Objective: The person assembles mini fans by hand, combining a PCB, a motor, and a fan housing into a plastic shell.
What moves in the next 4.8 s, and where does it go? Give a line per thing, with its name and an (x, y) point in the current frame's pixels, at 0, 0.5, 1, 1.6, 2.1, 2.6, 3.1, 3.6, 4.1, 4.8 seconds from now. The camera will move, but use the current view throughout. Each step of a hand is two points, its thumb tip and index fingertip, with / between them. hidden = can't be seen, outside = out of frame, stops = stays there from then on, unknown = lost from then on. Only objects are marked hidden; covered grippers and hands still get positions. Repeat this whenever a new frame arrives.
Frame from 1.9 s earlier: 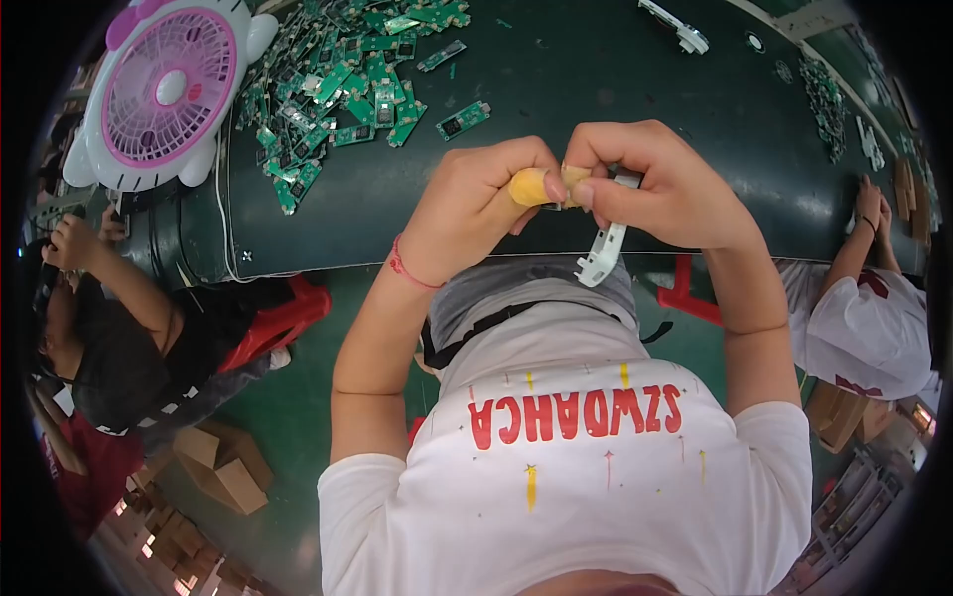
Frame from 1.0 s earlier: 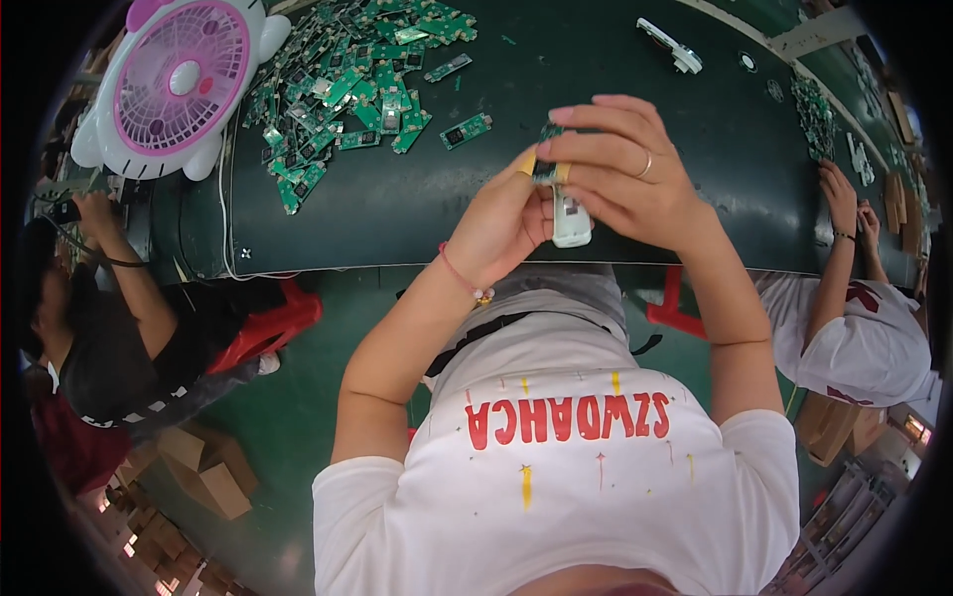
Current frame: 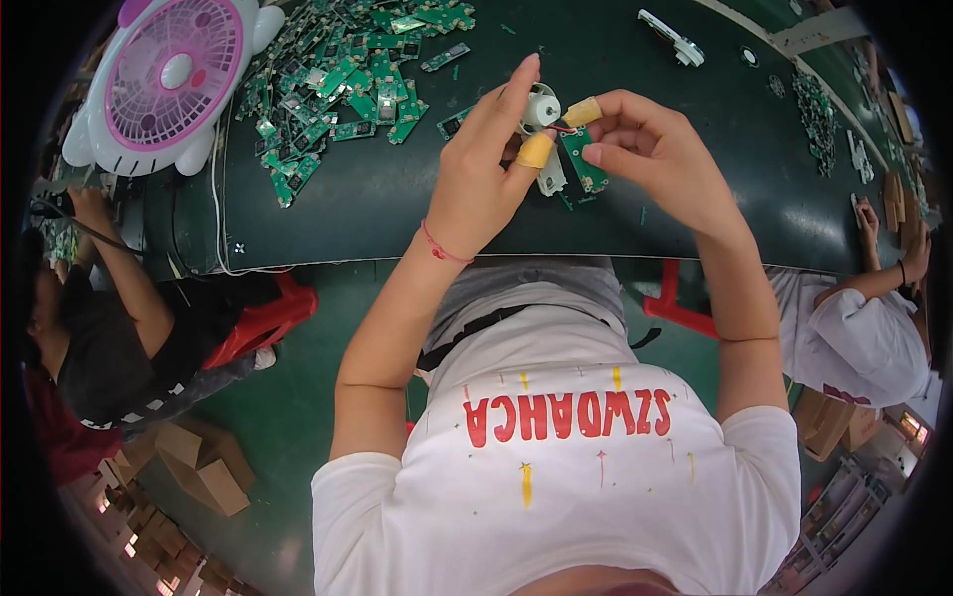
white mini fan housing with motor: (543, 134) (548, 134) (539, 119) (545, 116) (543, 74) outside hidden hidden hidden hidden
green circuit board: (584, 159) (568, 153) (555, 153) (556, 148) (551, 119) outside hidden hidden hidden hidden
white mini fan housing with motor: (675, 39) (675, 39) (675, 39) (675, 39) (675, 39) (675, 39) (675, 39) (616, 147) (576, 192) (584, 167)
green circuit board: (453, 125) (453, 125) (453, 125) (453, 125) (453, 125) (453, 125) (453, 125) (453, 125) (453, 125) (496, 113)
left hand: (545, 138)/(540, 62) (544, 136)/(536, 60) (538, 117)/(512, 35) (532, 108)/(520, 39) (556, 81)/(515, 8) (552, 100)/(570, 64) (556, 103)/(585, 70) (574, 136)/(592, 125) (556, 166)/(558, 124) (474, 122)/(486, 94)
right hand: (592, 152)/(578, 118) (581, 139)/(575, 106) (564, 149)/(562, 115) (552, 141)/(572, 90) (551, 101)/(535, 111) outside (654, 3)/outside (611, 126)/(600, 123) (581, 168)/(575, 139) (584, 136)/(583, 118)

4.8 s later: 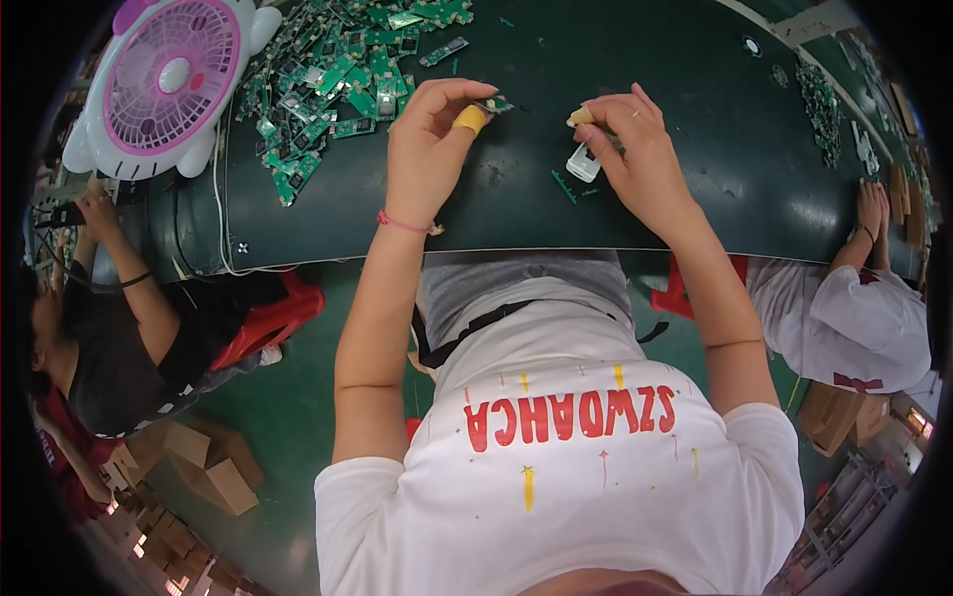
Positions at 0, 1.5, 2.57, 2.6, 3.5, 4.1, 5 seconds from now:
white mini fan housing with motor: (587, 159) (612, 187) (623, 203) (624, 203) (629, 218) (565, 184) (536, 157)
green circuit board: (494, 106) (569, 137) (565, 144) (565, 144) (575, 167) (534, 93) (531, 102)
left hand: (474, 116)/(485, 88) (547, 144)/(588, 101) (542, 151)/(591, 105) (542, 151)/(590, 105) (531, 161)/(594, 118) (536, 140)/(501, 70) (555, 142)/(549, 91)
right hand: (586, 128)/(585, 110) (579, 139)/(571, 148) (583, 139)/(571, 160) (584, 139)/(571, 161) (590, 164)/(577, 173) (581, 140)/(576, 130) (595, 138)/(573, 102)

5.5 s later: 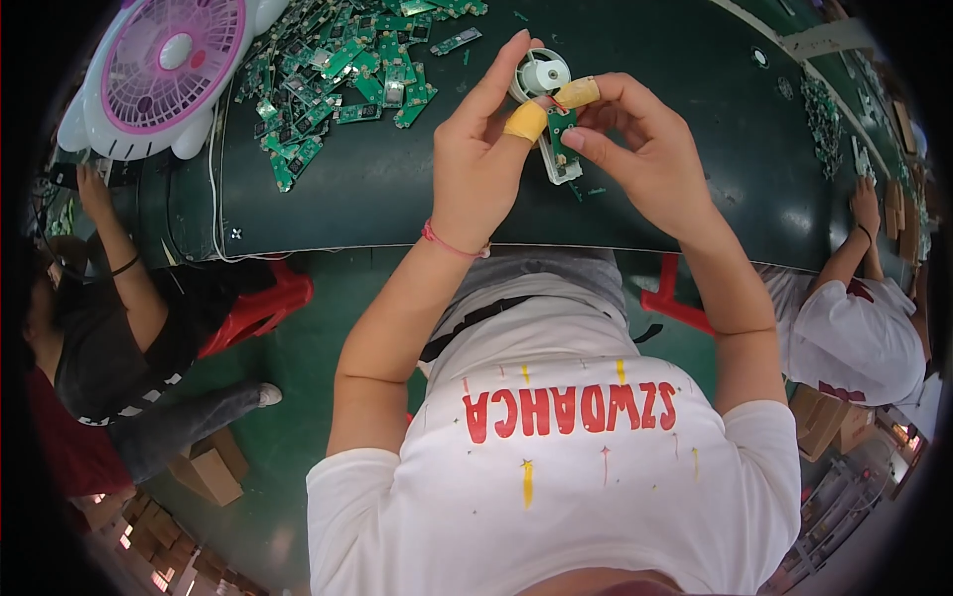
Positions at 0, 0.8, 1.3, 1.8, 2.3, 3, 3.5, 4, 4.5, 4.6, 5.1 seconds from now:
white mini fan housing with motor: (549, 113) (549, 110) (630, 22) outside hidden hidden hidden hidden hidden hidden hidden
green circuit board: (563, 137) (559, 150) (630, 89) outside hidden hidden hidden hidden hidden hidden hidden
left hand: (542, 112)/(524, 37) (534, 103)/(524, 38) (562, 90)/(518, 21) (580, 89)/(597, 40) (593, 84)/(611, 62) (577, 80)/(601, 64) (577, 87)/(599, 73) stops
right hand: (570, 138)/(562, 96) (561, 150)/(570, 110) (546, 132)/(551, 136) outside outside outside outside outside outside outside outside

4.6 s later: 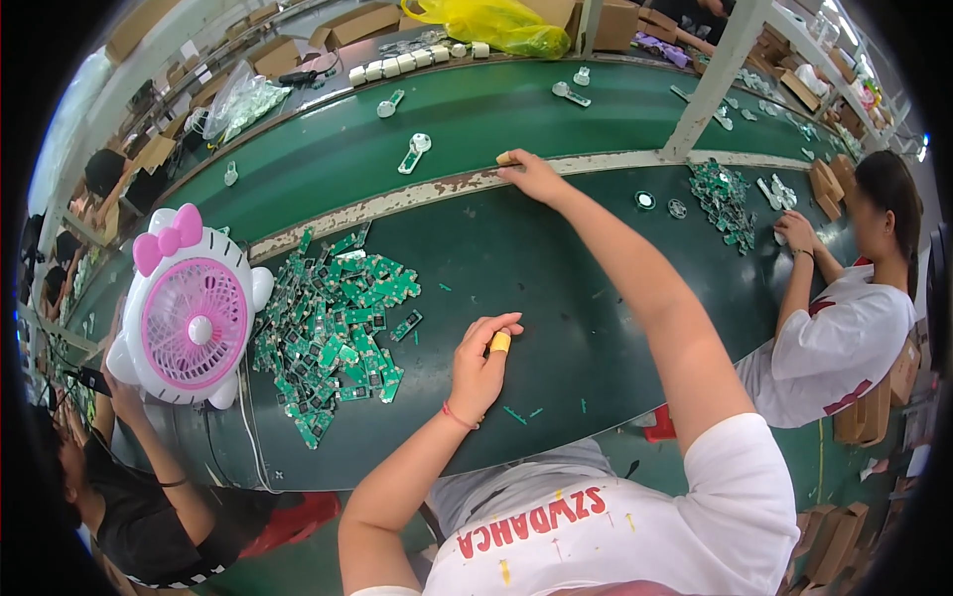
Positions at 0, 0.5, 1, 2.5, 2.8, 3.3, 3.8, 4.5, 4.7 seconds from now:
white mini fan housing with motor: (570, 94) (570, 94) (495, 91) (407, 201) (489, 326) (485, 367) (492, 369) (508, 391) (531, 389)
green circuit board: (405, 325) (405, 325) (405, 325) (405, 325) (405, 325) (437, 324) (442, 356) (462, 357) (472, 357)
right hand: (498, 171)/(499, 161) (563, 127)/(572, 103) (533, 127)/(537, 117) (508, 141)/(505, 128) (538, 318)/(520, 294) (508, 359)/(499, 350) (498, 367)/(496, 366) stops

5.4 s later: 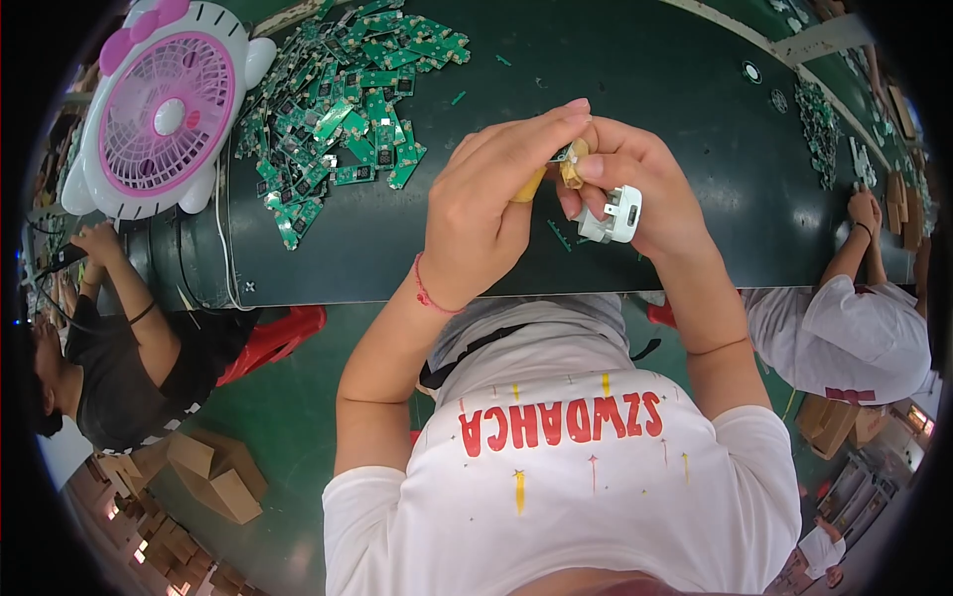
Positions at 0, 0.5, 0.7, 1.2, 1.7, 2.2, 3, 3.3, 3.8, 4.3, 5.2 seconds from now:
white mini fan housing with motor: (612, 216) (565, 197) (536, 180) (525, 178) (530, 146) (524, 134) outside outside outside stops
green circuit board: (563, 152) (549, 130) (532, 102) (518, 122) (539, 178) (528, 172) outside outside outside stops
left hand: (523, 165)/(579, 121) (519, 147)/(544, 80) (511, 143)/(555, 149) (540, 156)/(527, 100) (530, 139)/(506, 64) (513, 126)/(505, 60) (563, 92)/(530, 39) (583, 128)/(594, 79) (577, 132)/(592, 85) (573, 136)/(589, 95) (577, 145)/(607, 116)
right hand: (577, 157)/(557, 165) (553, 140)/(548, 146) (554, 142)/(563, 127) (589, 138)/(569, 122) (556, 165)/(547, 128) (547, 164)/(552, 126) outside/(589, 27) outside outside outside outside

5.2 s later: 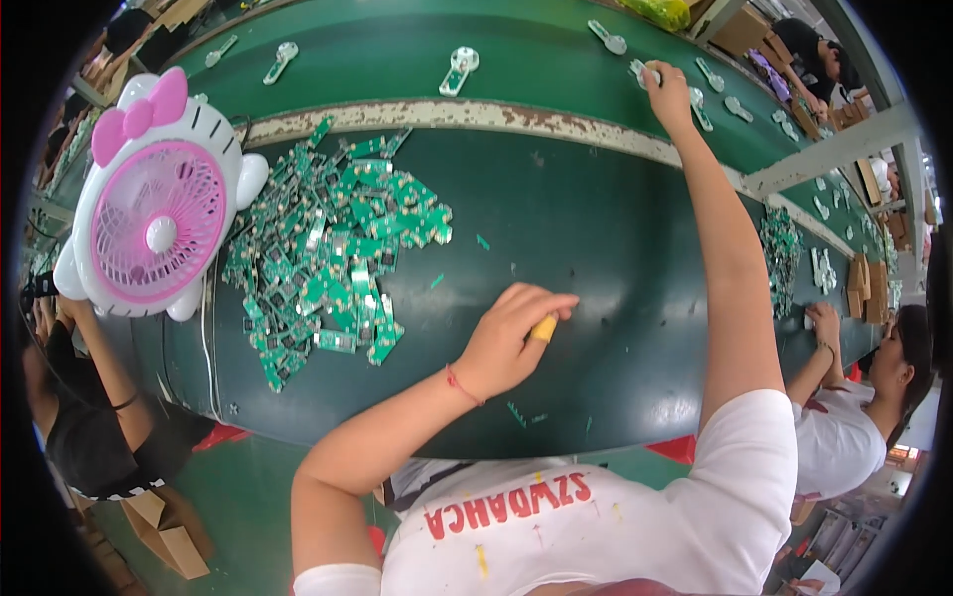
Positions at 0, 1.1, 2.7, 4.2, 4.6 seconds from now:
white mini fan housing with motor: (645, 74) (506, 440) (531, 479) (503, 470) (499, 478)
green circuit board: hidden hidden (478, 388) (515, 352) (495, 385)
left hand: (541, 327)/(570, 303) (500, 379)/(504, 367) (485, 404)/(448, 337) (483, 353)/(531, 380) (498, 373)/(530, 372)
right hand: (640, 73)/(650, 61) (530, 373)/(520, 350) (529, 410)/(518, 414) (530, 386)/(534, 384) (526, 402)/(521, 401)

